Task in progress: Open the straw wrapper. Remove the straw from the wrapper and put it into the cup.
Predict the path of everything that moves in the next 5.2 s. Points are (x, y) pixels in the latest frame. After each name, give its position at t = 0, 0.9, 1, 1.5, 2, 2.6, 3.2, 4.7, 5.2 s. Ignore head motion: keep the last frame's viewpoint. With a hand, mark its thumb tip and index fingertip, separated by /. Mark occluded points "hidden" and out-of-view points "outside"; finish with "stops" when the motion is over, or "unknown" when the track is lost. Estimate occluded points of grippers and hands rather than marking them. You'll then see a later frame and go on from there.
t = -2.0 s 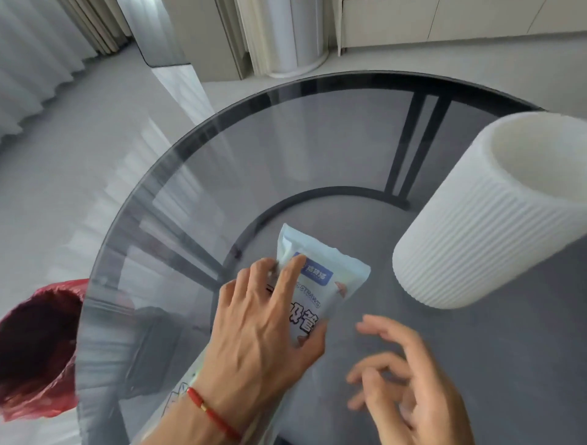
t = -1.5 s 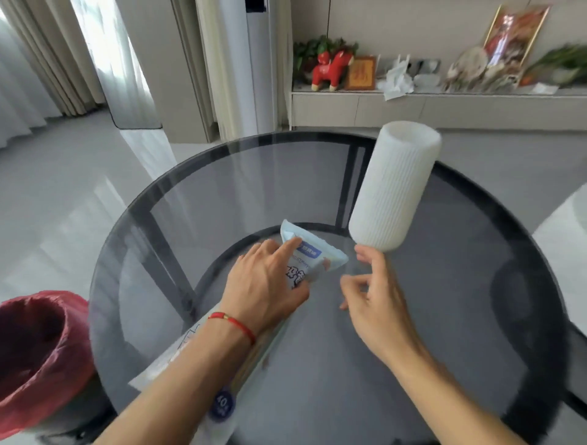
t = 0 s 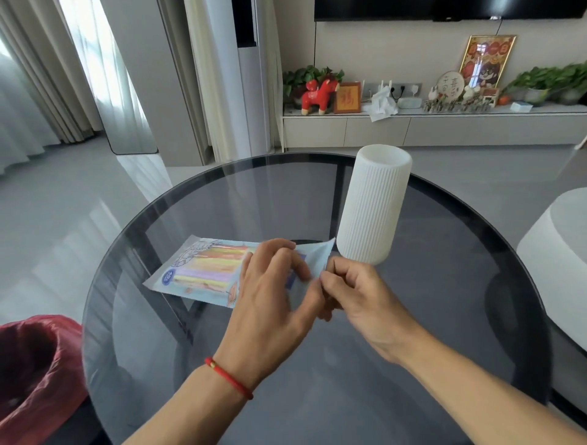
light blue plastic straw package: (237, 273) (220, 283) (224, 285) (219, 278) (210, 281) (202, 284) (193, 293) (208, 303) (208, 302)
small bunch of yellow, purple and pink straws: hidden hidden hidden hidden (225, 279) (265, 277) (332, 265) (517, 66) (390, 169)
left hand: (320, 281)/(306, 278) (290, 292)/(276, 301) (295, 290)/(282, 300) (274, 307)/(280, 253) (271, 303)/(270, 259) (265, 296)/(262, 261) (263, 296)/(258, 269) (289, 309)/(280, 279) (289, 312)/(281, 279)
right hand: (317, 274)/(319, 295) (305, 296)/(316, 280) (304, 290)/(306, 270) (312, 270)/(320, 271) (310, 279)/(305, 273) (311, 275)/(310, 263) (326, 248)/(313, 252) (440, 95)/(420, 116) (486, 82)/(459, 93)

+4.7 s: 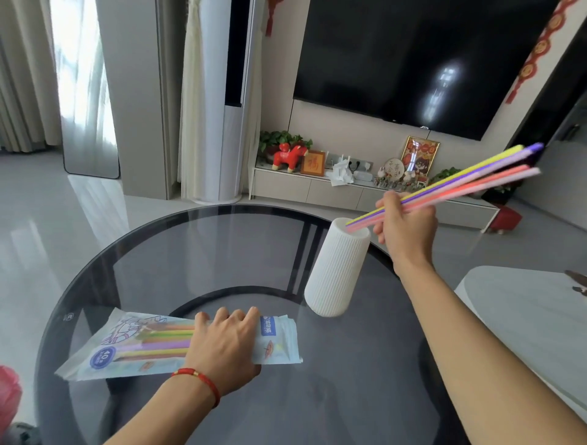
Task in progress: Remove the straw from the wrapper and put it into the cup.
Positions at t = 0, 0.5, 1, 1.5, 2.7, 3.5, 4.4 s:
light blue plastic straw package: (183, 344) (184, 343) (178, 332) (198, 337) (181, 337) (150, 352) (143, 370)
small bunch of yellow, purple and pink straws: (436, 191) (355, 241) stops
bunch of straws (blue, yellow, red, purple, green): hidden hidden hidden hidden (244, 332) (270, 333) (341, 306)
left hand: (260, 353)/(254, 324) (261, 356)/(256, 324) (246, 350)/(256, 310) (239, 363)/(265, 299) (217, 359)/(256, 299) (286, 338)/(272, 332) (285, 350)/(276, 336)
right hand: (390, 195)/(377, 207) (418, 195)/(402, 197) (302, 312)/(284, 327) (287, 318)/(273, 323) (307, 319)/(303, 319) (319, 323)/(315, 315) (323, 298)/(316, 314)

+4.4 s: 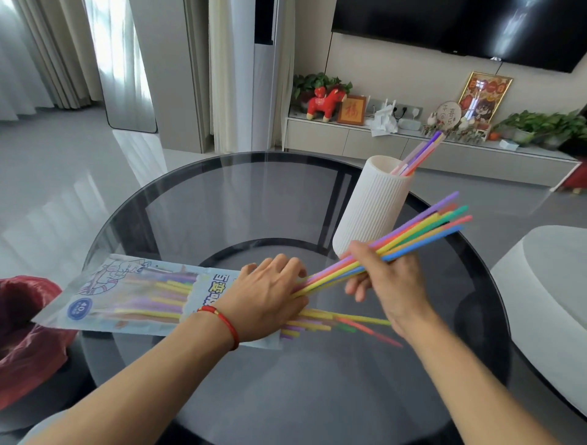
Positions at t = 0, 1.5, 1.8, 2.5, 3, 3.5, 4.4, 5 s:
light blue plastic straw package: (167, 301) (179, 299) (180, 299) (179, 298) (181, 298) (183, 300) (163, 299) (167, 303)
bunch of straws (blue, yellow, red, purple, green): (371, 254) (543, 133) (474, 99) (393, 174) (389, 178) stops
bunch of straws (yellow, green, purple): hidden hidden hidden hidden hidden hidden (296, 301) (324, 277)
left hand: (307, 294)/(298, 281) (315, 284)/(320, 262) (313, 283)/(316, 260) (311, 282)/(314, 260) (302, 332)/(302, 276) (282, 366)/(301, 273) (310, 320)/(300, 286) (310, 286)/(291, 287)
right hand: (350, 244)/(342, 260) (487, 126)/(466, 139) (429, 114)/(426, 130) (424, 97)/(425, 118) (468, 127)/(444, 123) (373, 358)/(366, 313) (361, 309)/(350, 315) (317, 265)/(318, 271)

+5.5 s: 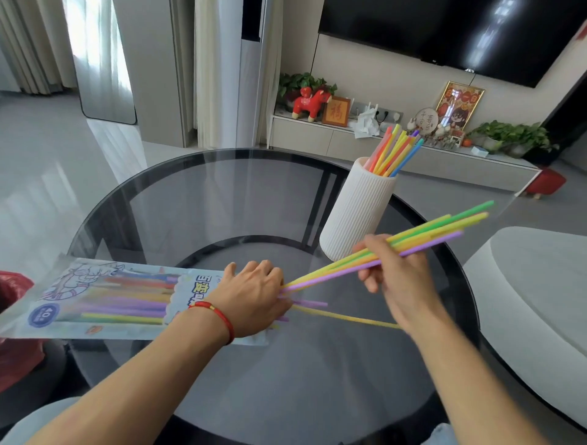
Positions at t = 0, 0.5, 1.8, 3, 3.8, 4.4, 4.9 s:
light blue plastic straw package: (138, 301) (139, 302) (171, 296) (172, 296) (171, 296) (181, 297) (187, 257)
bunch of straws (yellow, green, purple): (385, 251) (383, 226) (495, 121) (384, 161) (384, 161) hidden hidden
bunch of straws (purple, red, yellow): hidden hidden hidden hidden hidden (260, 289) (231, 274)
left hand: (287, 298)/(273, 289) (291, 303)/(280, 292) (297, 267)/(296, 258) (296, 267)/(294, 256) (292, 355)/(296, 268) (297, 341)/(298, 275) (288, 331)/(298, 261)
right hand: (366, 239)/(357, 254) (357, 238)/(365, 255) (418, 141)/(413, 151) (401, 121)/(442, 55) (373, 237)/(371, 243) (349, 302)/(354, 304) (317, 270)/(308, 300)

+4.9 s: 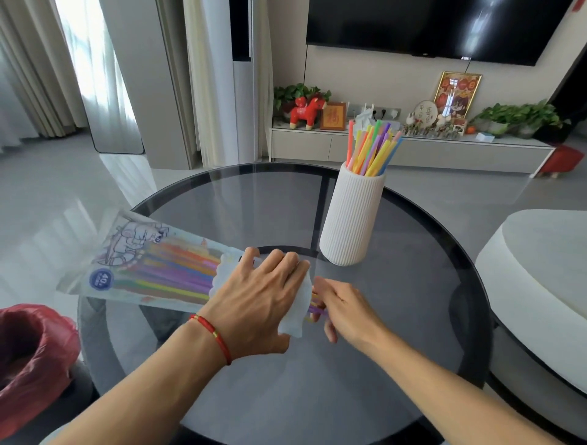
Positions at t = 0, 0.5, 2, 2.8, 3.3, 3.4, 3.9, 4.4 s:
light blue plastic straw package: (188, 273) (179, 302) (164, 316) (179, 311) (186, 310) stops
bunch of straws (purple, red, yellow): (234, 286) (281, 287) (432, 202) (380, 228) (496, 170) (502, 139) (408, 97) (363, 168)
left hand: (291, 336)/(296, 267) (284, 345)/(282, 263) (301, 308)/(293, 288) (311, 309)/(305, 296) (305, 272)/(308, 267) (303, 270)/(306, 265) (301, 264)/(303, 263) (296, 263)/(298, 260)
right hand: (317, 274)/(311, 304) (336, 278)/(333, 279) (390, 208)/(387, 226) (347, 249)/(351, 267) (413, 168)/(397, 181) (424, 142)/(409, 153) (360, 136)/(371, 155) (377, 117)/(393, 78)

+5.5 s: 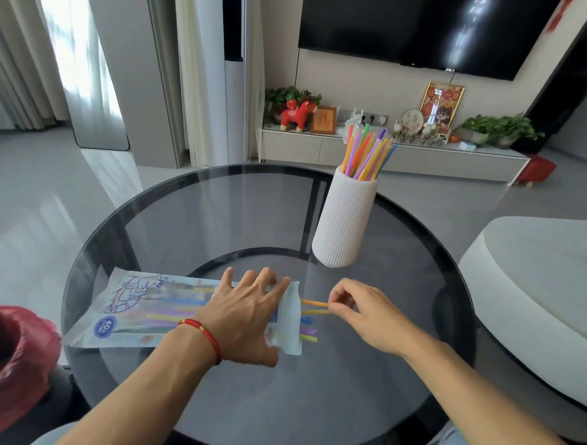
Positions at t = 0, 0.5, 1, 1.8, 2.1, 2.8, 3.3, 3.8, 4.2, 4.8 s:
light blue plastic straw package: (188, 312) (174, 292) (182, 297) (165, 304) (163, 304) (160, 309) (164, 305) (179, 305) stops
bunch of straws (orange, yellow, purple, blue): (252, 303) (223, 308) (281, 284) (309, 280) (333, 272) (395, 215) (392, 235) (480, 135) (407, 106) (375, 155)
left hand: (277, 355)/(290, 278) (253, 333)/(287, 270) (264, 343)/(281, 257) (291, 292)/(274, 290) (288, 294)/(273, 292) (283, 306)/(278, 304) (285, 300)/(286, 298) (287, 290)/(296, 282) (285, 296)/(293, 288) (286, 294)/(298, 286)
right hand: (332, 303)/(333, 307) (301, 300)/(295, 307) (340, 271)/(339, 271) (333, 255)/(322, 270) (336, 253)/(326, 265) (372, 214)/(369, 235) (359, 245)/(352, 266) (427, 137)/(407, 153) (370, 134)/(374, 167) (389, 100)/(420, 69)

